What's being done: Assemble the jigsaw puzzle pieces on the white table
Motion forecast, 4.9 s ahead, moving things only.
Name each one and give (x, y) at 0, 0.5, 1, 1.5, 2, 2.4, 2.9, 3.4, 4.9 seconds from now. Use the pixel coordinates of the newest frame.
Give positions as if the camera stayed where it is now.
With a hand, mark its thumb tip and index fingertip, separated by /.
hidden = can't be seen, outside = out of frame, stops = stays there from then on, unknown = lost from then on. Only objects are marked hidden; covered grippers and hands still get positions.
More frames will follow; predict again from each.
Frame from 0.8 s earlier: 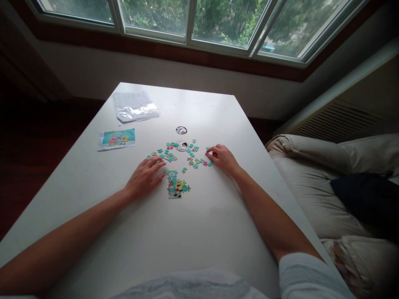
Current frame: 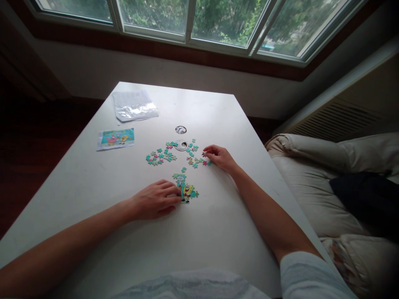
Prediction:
partly assembled jigsaw section: (185, 190) (189, 190) (189, 194) (189, 196) (189, 195) (189, 192) (188, 191) (186, 189) (179, 181)
pink and teal puzzle piece: (204, 154) (196, 160) (180, 185) (178, 187) (180, 192) (179, 189) (181, 188) (178, 186) (171, 179)
left hand: (173, 206)/(181, 204) (174, 209)/(186, 203) (175, 209)/(183, 204) (175, 208)/(179, 207) (174, 208)/(177, 207) (174, 203)/(181, 199) (173, 198)/(181, 193) (173, 196)/(179, 192) (163, 176)/(168, 173)
right hand: (206, 155)/(204, 152) (199, 161)/(196, 160) (182, 182)/(180, 184) (180, 185)/(178, 186) (179, 187)/(178, 186) (186, 173)/(183, 176) (188, 175)/(183, 177) (188, 173)/(184, 176) (203, 168)/(202, 167)

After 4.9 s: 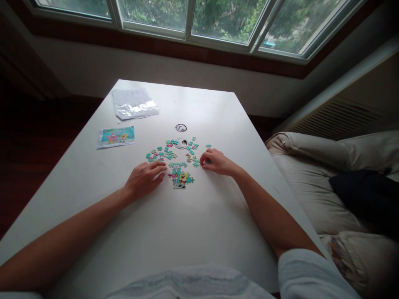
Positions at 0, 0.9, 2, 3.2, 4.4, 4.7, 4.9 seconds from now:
pink puzzle piece: hidden (200, 161) (180, 171) (172, 176) (170, 182) (170, 182) (168, 178)
left hand: (163, 173)/(168, 170) (163, 174)/(168, 171) (164, 174)/(167, 172) (169, 175)/(169, 178) (170, 180)/(167, 184) (169, 179)/(167, 182) (167, 177)/(165, 181)
right hand: (204, 166)/(202, 165) (200, 162)/(200, 162) (182, 172)/(181, 171) (174, 176)/(173, 176) (180, 173)/(178, 173) stops

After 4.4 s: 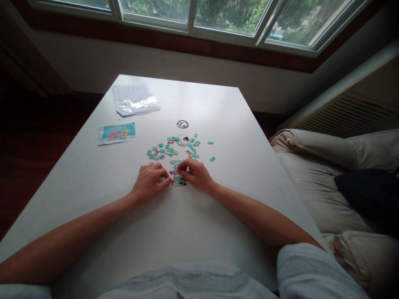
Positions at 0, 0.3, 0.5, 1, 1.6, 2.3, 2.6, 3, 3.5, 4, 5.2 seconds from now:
pink puzzle piece: (171, 180) (171, 179) (169, 176) (165, 174) stops
pink puzzle piece: (171, 142) (171, 142) (171, 142) (171, 142) (171, 142) (171, 142) (171, 142) (171, 142) (171, 144) (167, 165) (172, 173)
left hand: (170, 178)/(168, 182) (170, 177)/(168, 180) (168, 175)/(165, 178) (162, 170)/(158, 173) (163, 168)/(166, 165) (160, 167)/(164, 162) (163, 170)/(167, 163) (160, 169)/(167, 164) (161, 169)/(165, 164) (160, 168)/(164, 164) (168, 177)/(172, 174)
right hand: (181, 171)/(179, 171) (180, 171)/(179, 171) (181, 171)/(179, 171) (183, 170)/(180, 170) (183, 170)/(180, 169) (189, 155)/(187, 155) (176, 144)/(172, 142) (170, 142)/(171, 142) (174, 145)/(173, 146) (173, 169)/(166, 167) (183, 172)/(180, 173)

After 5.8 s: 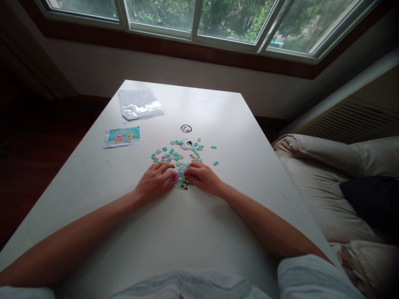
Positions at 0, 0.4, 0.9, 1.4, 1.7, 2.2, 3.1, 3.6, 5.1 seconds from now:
pink puzzle piece: (169, 177) (169, 177) (169, 177) (169, 177) (167, 176) (168, 176) (172, 182) (174, 181) (177, 179)
left hand: (174, 180)/(177, 176) (175, 181)/(179, 180) (175, 186)/(182, 183) (166, 175)/(172, 172) (165, 175)/(166, 173) (166, 177)/(165, 178) (170, 182)/(169, 182) (174, 183)/(174, 182) (172, 183)/(177, 182)

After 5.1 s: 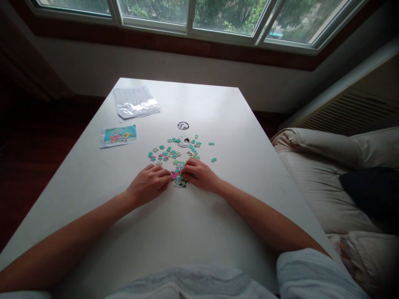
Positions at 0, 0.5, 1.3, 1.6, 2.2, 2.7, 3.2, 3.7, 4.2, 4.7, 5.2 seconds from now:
pink puzzle piece: (161, 156) (161, 156) (161, 156) (159, 156) (159, 157) (165, 161) (165, 163) (169, 163) (169, 170) stops
left hand: (168, 181)/(173, 180) (169, 190)/(175, 182) (176, 204)/(180, 190) stops
right hand: (184, 175)/(182, 176) (187, 169)/(186, 171) (165, 158)/(161, 156) (159, 157)/(157, 155) (161, 158)/(160, 158) (169, 165)/(165, 163) (173, 163)/(165, 165) (172, 164)/(172, 163) (171, 171)/(169, 171) (171, 170)/(171, 170) (171, 169)/(172, 168)

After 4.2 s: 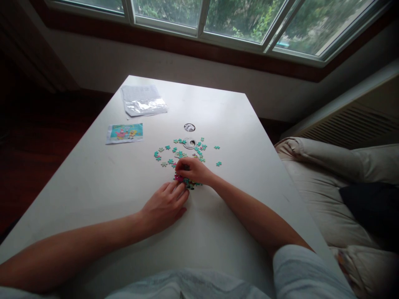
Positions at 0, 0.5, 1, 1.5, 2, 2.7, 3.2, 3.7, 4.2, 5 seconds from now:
right hand: (179, 172)/(177, 172) (179, 171)/(178, 172) (178, 170)/(179, 169) (181, 163)/(178, 162) (197, 151)/(194, 152) (198, 156)/(195, 155) (200, 155)/(199, 155) (199, 158)/(196, 159) stops

